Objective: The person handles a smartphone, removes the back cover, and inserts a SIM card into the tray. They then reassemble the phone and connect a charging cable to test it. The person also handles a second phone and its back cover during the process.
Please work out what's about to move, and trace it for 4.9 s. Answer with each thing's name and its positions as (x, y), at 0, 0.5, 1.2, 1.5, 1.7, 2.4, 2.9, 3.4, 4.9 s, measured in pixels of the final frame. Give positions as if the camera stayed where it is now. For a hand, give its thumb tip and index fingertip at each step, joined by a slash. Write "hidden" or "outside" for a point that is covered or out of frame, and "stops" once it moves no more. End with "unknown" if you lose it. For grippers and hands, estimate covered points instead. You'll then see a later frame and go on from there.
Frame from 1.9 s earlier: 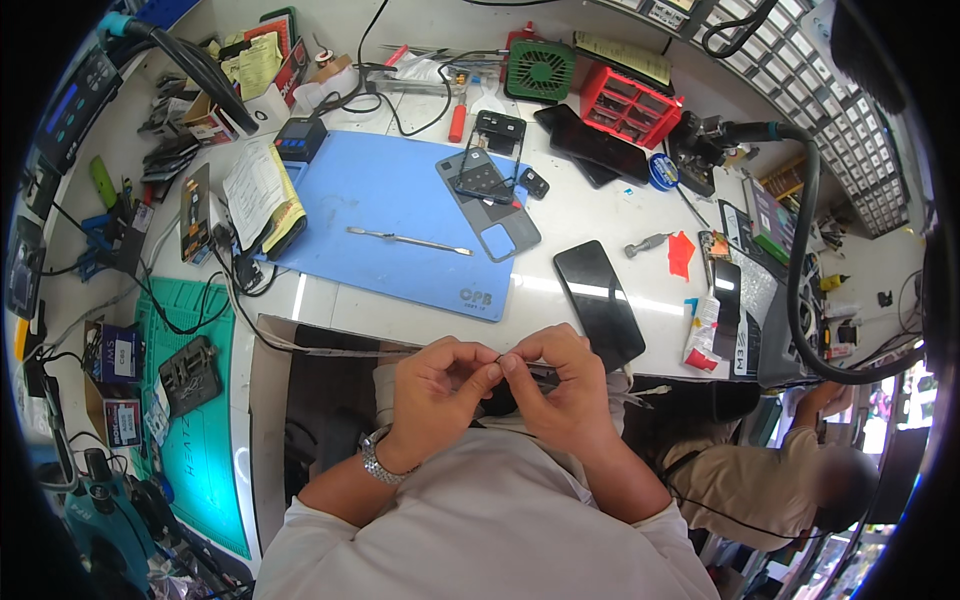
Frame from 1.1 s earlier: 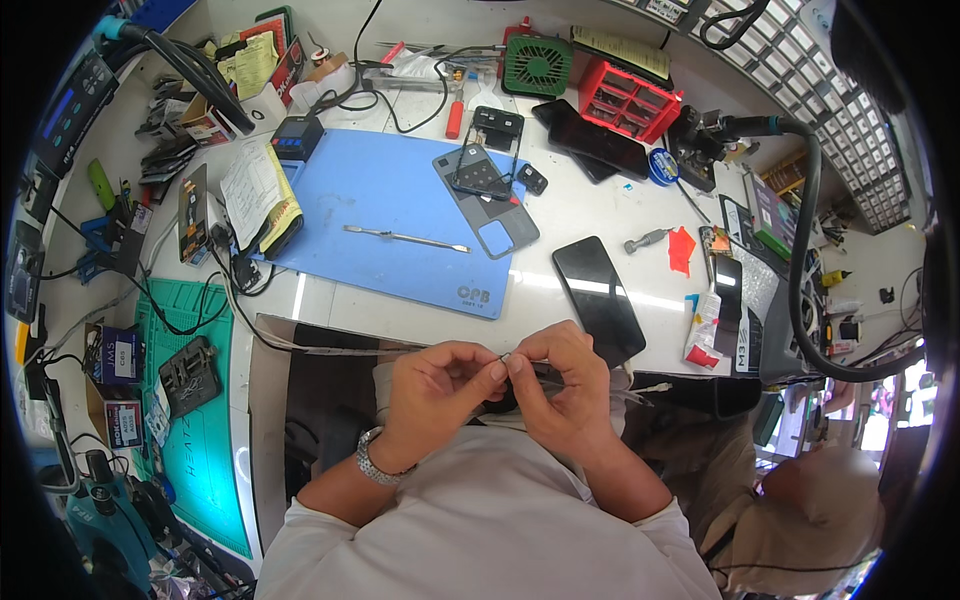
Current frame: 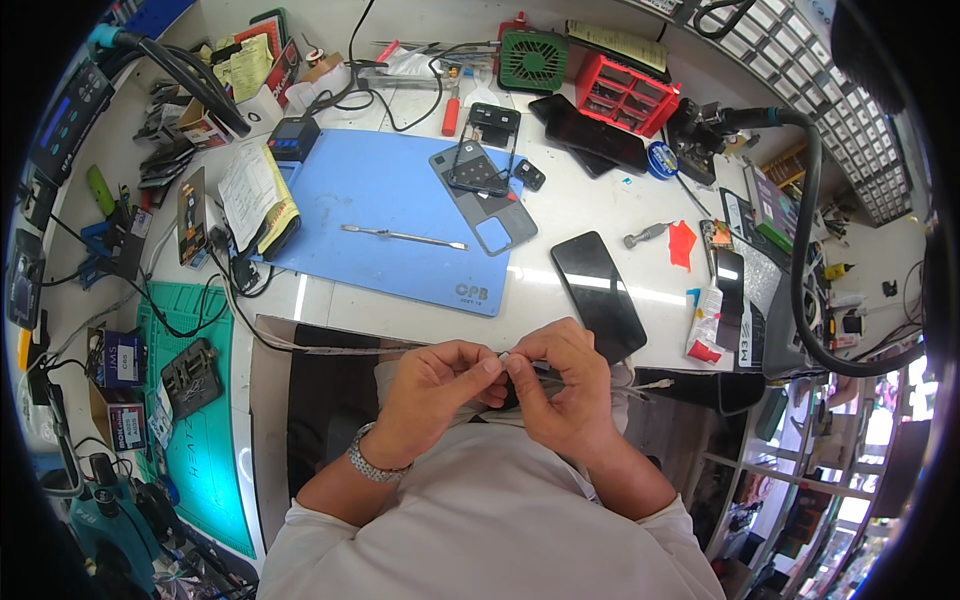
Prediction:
black smartphone: (598, 295) (598, 295) (596, 295) (567, 321) (567, 325) (581, 318) (577, 320) (568, 322) (533, 332)
small SIM card tray: (501, 355) (498, 356) (477, 335) (483, 328) (482, 324) (525, 274) (472, 263) hidden (466, 265)
left hand: (491, 363)/(500, 365) (493, 366)/(489, 357) (468, 341)/(469, 337) (475, 333)/(476, 331) (475, 327)/(474, 329) (518, 275)/(512, 283) (471, 261)/(457, 252) (517, 290)/(512, 279) (473, 317)/(471, 314)
right hand: (517, 361)/(517, 364) (512, 363)/(515, 366) (580, 359)/(641, 288) (579, 384)/(608, 309) (567, 397)/(592, 320) (575, 400)/(574, 334) (572, 403)/(572, 339) (548, 397)/(576, 331) (541, 391)/(589, 325)

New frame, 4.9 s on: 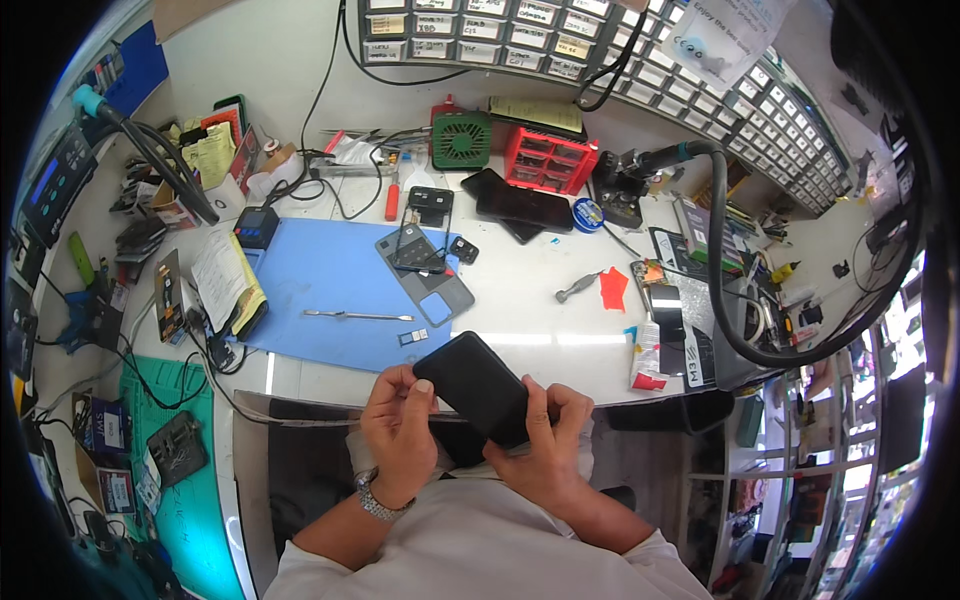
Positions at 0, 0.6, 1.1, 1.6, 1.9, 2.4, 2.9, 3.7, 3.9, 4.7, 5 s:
black smartphone: (475, 388) (526, 365) (530, 366) (547, 364) (543, 361) (528, 365) (517, 370) (514, 370) (507, 375) (502, 388) (489, 401)
small SIM card tray: (413, 337) (417, 336) (417, 333) (431, 339) (440, 343) (457, 350) (468, 361) hidden hidden hidden hidden
left hand: (423, 382)/(421, 380) (418, 337)/(411, 328) (419, 340)/(411, 331) (429, 343)/(416, 338) (431, 344)/(418, 338) (453, 356)/(447, 353) (465, 368)/(460, 369) (464, 370)/(458, 373) (457, 370)/(455, 377) (456, 398)/(462, 341) (465, 391)/(466, 321)
right hand: (496, 441)/(526, 376) (528, 420)/(562, 356) (530, 420)/(565, 357) (539, 422)/(573, 358) (538, 420)/(569, 356) (521, 425)/(554, 357) (511, 433)/(542, 362) (515, 431)/(545, 361) (516, 434)/(542, 363) (512, 452)/(528, 373) (493, 478)/(497, 392)

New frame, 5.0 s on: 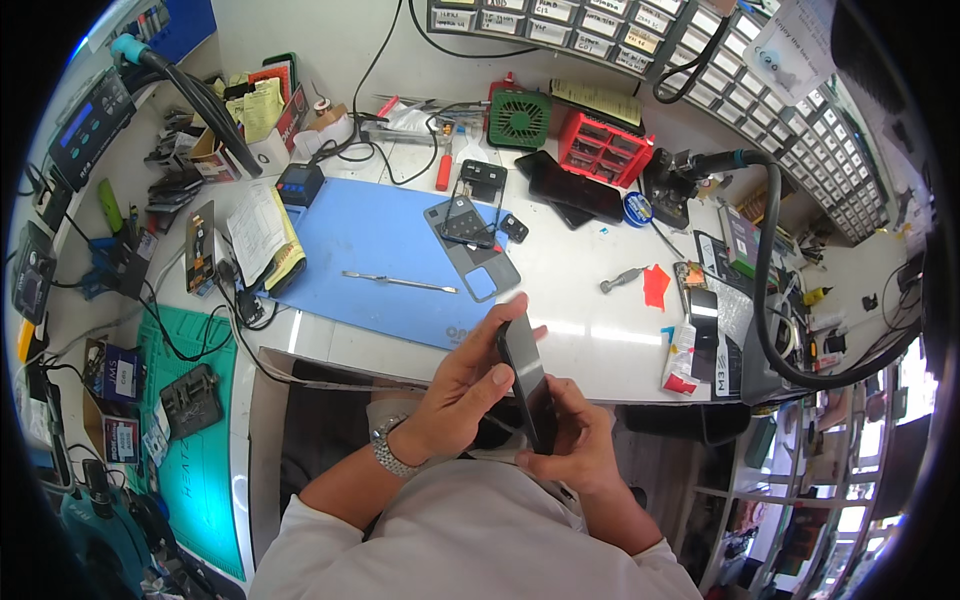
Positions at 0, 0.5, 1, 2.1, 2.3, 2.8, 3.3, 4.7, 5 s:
black smartphone: (528, 382) (522, 377) (517, 370) (445, 386) (444, 384) (433, 381) (439, 378) (371, 357) (388, 363)
grey multi-head charging cable: (360, 388) (360, 388) (360, 388) (345, 385) (347, 385) (338, 386) (347, 386) (272, 373) (270, 374)
left hand: (509, 368)/(515, 298) (501, 365)/(519, 318) (487, 344)/(519, 302) (388, 328)/(453, 340) (384, 329)/(458, 342) (349, 342)/(448, 341) (412, 379)/(452, 336) (267, 340)/(338, 288) (274, 355)/(361, 297)
right hand: (519, 462)/(534, 374) (496, 452)/(518, 378) (492, 440)/(520, 376) (474, 457)/(488, 418) (476, 451)/(487, 414) (491, 429)/(500, 416) (491, 415)/(503, 414) (468, 408)/(467, 412) (473, 411)/(474, 419)

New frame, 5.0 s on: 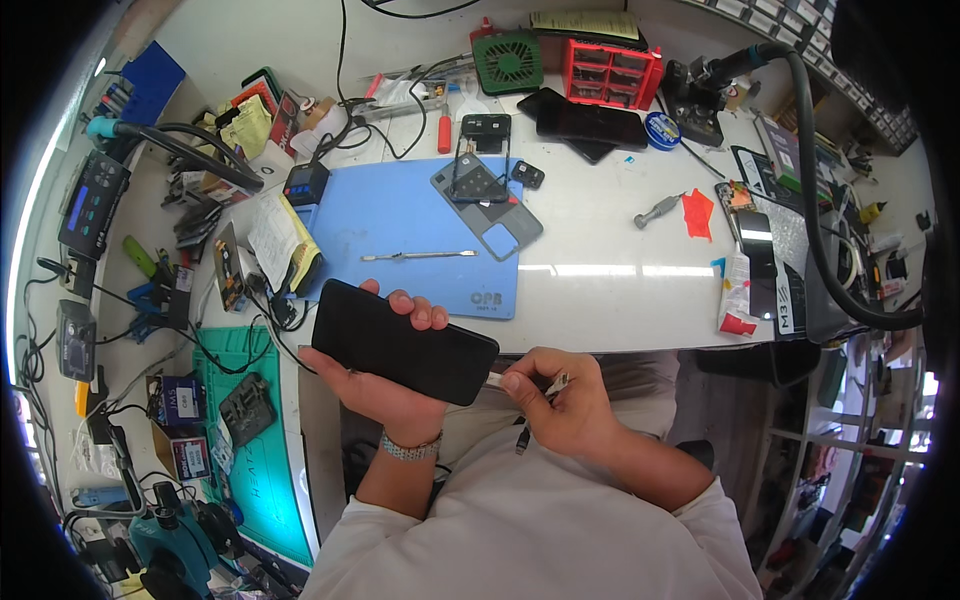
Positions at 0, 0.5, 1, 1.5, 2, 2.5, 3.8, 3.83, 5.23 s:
black smartphone: (405, 343) (418, 329) (428, 335) (436, 339) (438, 334) (447, 334) (347, 349) (342, 343) (477, 311)
grey multi-head charging cable: (310, 371) (353, 378) (364, 383) (372, 383) (369, 381) (372, 382) (459, 370) (455, 369) (393, 372)
white and red glue tube: (737, 297) (737, 297) (737, 297) (737, 297) (737, 297) (737, 297) (737, 297) (737, 297) (707, 284)
left hand: (294, 356)/(365, 283) (326, 326)/(405, 269) (336, 326)/(430, 275) (343, 325)/(446, 277) (347, 317)/(440, 273) (355, 312)/(452, 275) (273, 347)/(321, 290) (262, 344)/(306, 284) (382, 286)/(478, 261)
right hand: (505, 379)/(508, 388) (523, 373)/(528, 386) (534, 382)/(540, 387) (535, 387)/(541, 393) (528, 389)/(536, 397) (536, 393)/(542, 399) (529, 399)/(534, 394) (538, 396)/(541, 390) (760, 262)/(776, 254)

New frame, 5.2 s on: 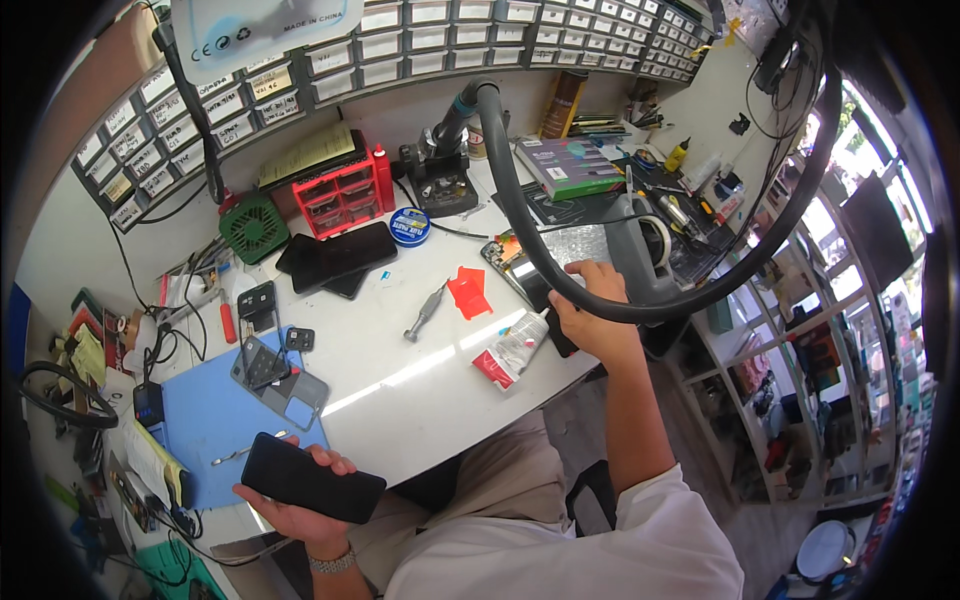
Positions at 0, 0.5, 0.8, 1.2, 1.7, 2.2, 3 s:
black smartphone: (312, 478) (315, 479) (315, 479) (315, 478) (314, 469) (490, 531) (581, 433)
opened phone with loose black cover: (531, 285) (532, 280) (540, 282) (537, 276) (574, 307) (634, 446) (713, 449)
left hand: (233, 486)/(290, 439) (235, 488)/(294, 438) (240, 483)/(299, 436) (241, 485)/(298, 438) (234, 466)/(292, 424) (467, 486)/(504, 493) (553, 398)/(593, 403)
right hand: (560, 296)/(575, 278) (543, 316)/(556, 292) (542, 321)/(566, 265) (542, 310)/(567, 250) (587, 356)/(611, 292) (632, 494)/(659, 430) (699, 480)/(715, 435)

